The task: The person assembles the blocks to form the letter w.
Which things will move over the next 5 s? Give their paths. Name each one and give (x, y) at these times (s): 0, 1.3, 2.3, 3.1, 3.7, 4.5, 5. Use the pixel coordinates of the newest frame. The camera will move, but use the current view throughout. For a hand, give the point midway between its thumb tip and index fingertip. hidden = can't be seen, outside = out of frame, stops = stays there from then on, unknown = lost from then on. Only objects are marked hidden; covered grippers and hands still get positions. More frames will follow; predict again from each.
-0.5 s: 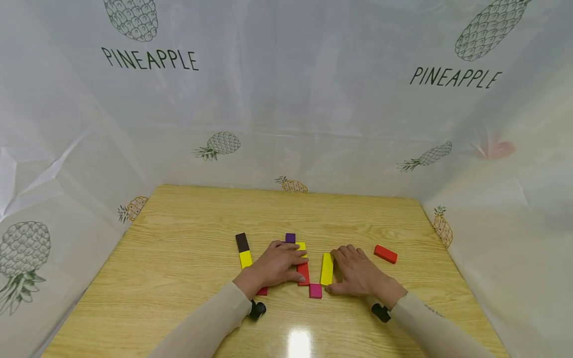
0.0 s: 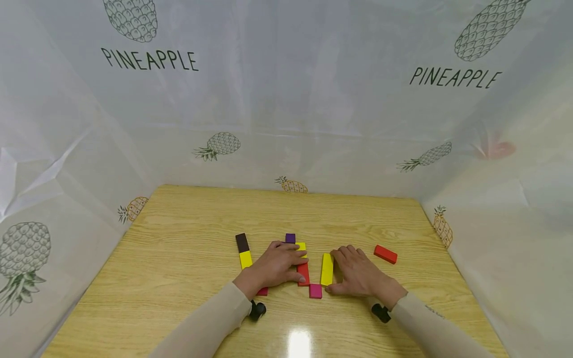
red rectangular block: (386, 254) hidden (385, 254) (376, 256) (372, 256) stops
right hand: (331, 275) (360, 254) (398, 261) (387, 270) (383, 260) stops

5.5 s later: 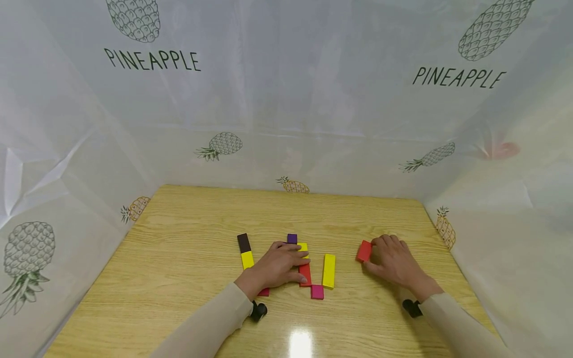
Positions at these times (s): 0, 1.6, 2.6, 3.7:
red rectangular block: (364, 252) (332, 241) stops
right hand: (373, 258) (339, 246) stops

